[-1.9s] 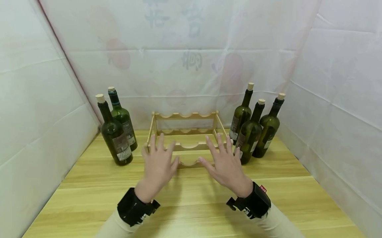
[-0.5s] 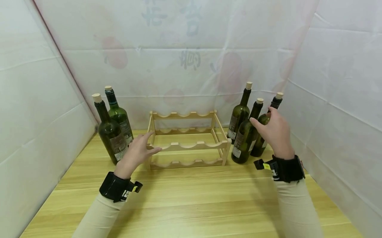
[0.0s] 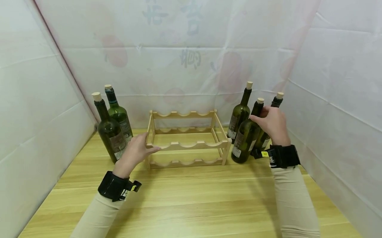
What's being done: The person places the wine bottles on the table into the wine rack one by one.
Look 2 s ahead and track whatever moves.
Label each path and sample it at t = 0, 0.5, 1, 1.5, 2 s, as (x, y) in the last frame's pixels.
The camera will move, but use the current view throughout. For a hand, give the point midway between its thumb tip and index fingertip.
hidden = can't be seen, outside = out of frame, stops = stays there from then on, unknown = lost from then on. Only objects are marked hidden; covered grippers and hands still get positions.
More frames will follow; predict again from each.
dark green wine bottle with cork: (247, 135) (247, 135) (246, 136) (249, 126) (247, 115)
right hand: (259, 115) (259, 116) (259, 114) (261, 104) (258, 97)

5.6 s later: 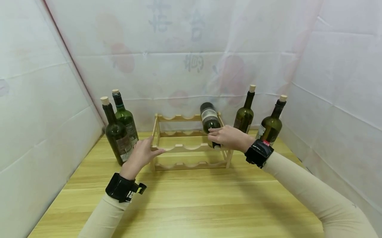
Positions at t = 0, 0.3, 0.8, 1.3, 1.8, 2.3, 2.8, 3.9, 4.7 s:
dark green wine bottle with cork: (210, 121) (211, 123) (212, 126) stops
right hand: (217, 142) (218, 145) (220, 148) (223, 153) (221, 153) (229, 142) (287, 106) (281, 112) (276, 116)

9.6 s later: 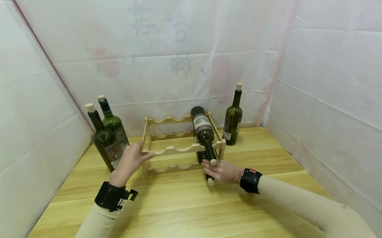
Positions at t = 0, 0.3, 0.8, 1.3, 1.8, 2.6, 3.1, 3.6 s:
right hand: (210, 170) (212, 166) (210, 169) (209, 167) (210, 170) (224, 170) (240, 136) (244, 97)

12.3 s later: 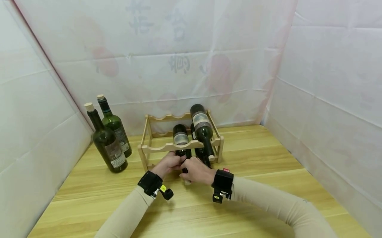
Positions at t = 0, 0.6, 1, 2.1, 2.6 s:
left hand: (187, 157) (186, 156) (176, 156) (173, 165) (138, 148)
right hand: (182, 178) (181, 174) (181, 171) (184, 170) (188, 170)

